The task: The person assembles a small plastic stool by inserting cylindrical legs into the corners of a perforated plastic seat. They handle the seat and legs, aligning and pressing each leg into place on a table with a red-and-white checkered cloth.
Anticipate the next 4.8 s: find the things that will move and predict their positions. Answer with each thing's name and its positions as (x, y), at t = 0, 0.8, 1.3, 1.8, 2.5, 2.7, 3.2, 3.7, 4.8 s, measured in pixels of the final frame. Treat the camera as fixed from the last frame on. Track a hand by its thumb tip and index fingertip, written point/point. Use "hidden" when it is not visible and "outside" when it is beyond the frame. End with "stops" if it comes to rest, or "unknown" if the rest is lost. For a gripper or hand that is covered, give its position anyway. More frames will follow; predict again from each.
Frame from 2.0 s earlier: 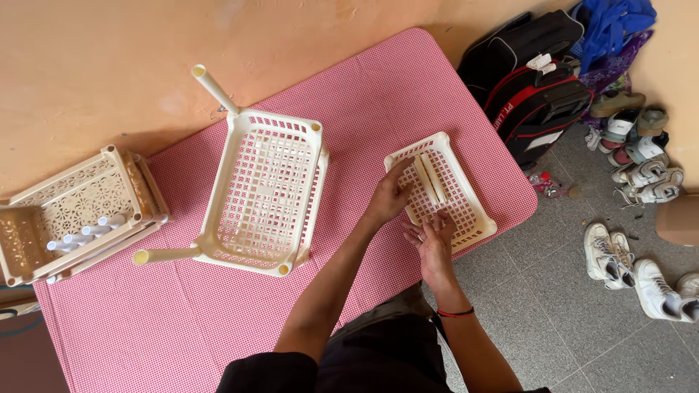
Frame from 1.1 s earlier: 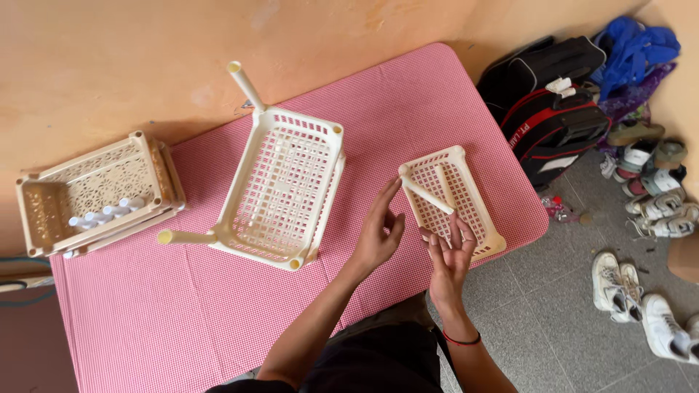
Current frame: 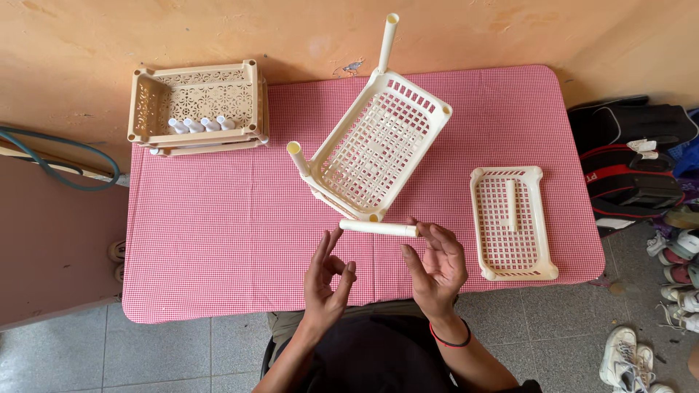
white cylindrical plastic leg: (379, 228) (362, 247) (371, 247) (393, 274) (400, 222) (383, 216) (375, 218) stops
left hand: (353, 265)/(324, 229) (365, 274)/(348, 238) (343, 265)/(337, 251) (394, 289)/(394, 268) (374, 246)/(354, 212) (372, 239)/(356, 208) (371, 235)/(369, 216) stops
right hand: (406, 250)/(429, 228) (369, 258)/(386, 230) (406, 247)/(406, 228) (385, 274)/(383, 243) (393, 233)/(393, 216) (380, 227)/(378, 211) (370, 232)/(367, 212) (370, 233)/(372, 214) (369, 226)/(363, 196)

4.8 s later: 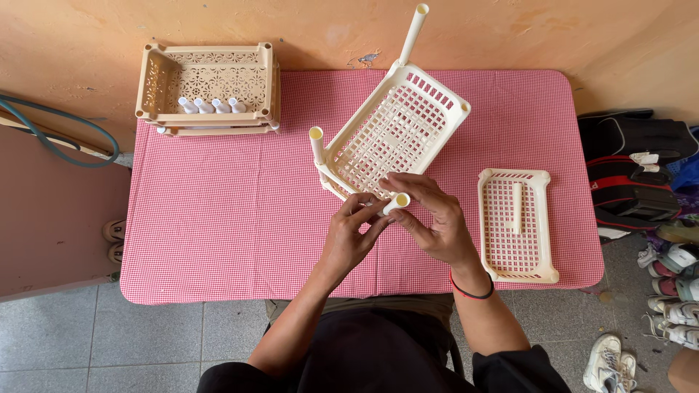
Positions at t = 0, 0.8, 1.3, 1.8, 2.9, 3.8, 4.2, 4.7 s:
white perforated plastic stool seat assembly: (393, 141) (391, 141) (393, 140) (394, 142) (396, 144) (384, 137) (377, 136) (377, 136)
white cylindrical plastic leg: (395, 203) (394, 203) (394, 204) (395, 207) (397, 208) (307, 153) (296, 142) (296, 142)
left hand: (389, 222)/(390, 204) (393, 227)/(388, 199) (390, 223)/(389, 202) (392, 223)/(391, 202) (413, 279)/(367, 215) (354, 204)/(299, 160) (355, 198)/(292, 159) (446, 244)/(441, 208)
right hand: (390, 215)/(387, 185) (389, 215)/(385, 184) (386, 219)/(383, 196) (390, 222)/(380, 207) (475, 116)/(487, 96) (436, 200)/(457, 161) (422, 213)/(450, 168) (476, 223)/(503, 201)

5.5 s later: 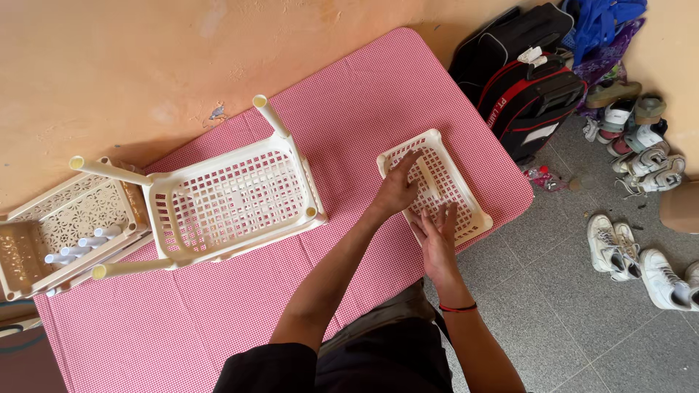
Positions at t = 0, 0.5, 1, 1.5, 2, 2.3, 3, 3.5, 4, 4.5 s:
white cylindrical plastic leg: (429, 181) (431, 179) (381, 209) (296, 259) (286, 282) (291, 284) (311, 265) (330, 270) (350, 253) (333, 194)
left hand: (414, 187)/(419, 153) (416, 181)/(424, 149) (358, 252)/(341, 216) (290, 298)/(261, 278) (300, 300)/(276, 273) (308, 298)/(291, 271) (320, 309)/(311, 297) (334, 318)/(333, 300) (316, 307)/(314, 291) (313, 265)/(261, 237)
right hand: (426, 211)/(458, 202) (426, 208)/(454, 198) (399, 238)/(432, 201) (317, 286)/(327, 241) (283, 326)/(278, 294) (284, 328)/(278, 298) (334, 279)/(329, 249) (323, 290)/(322, 260) (322, 273)/(321, 262) (314, 222)/(305, 199)

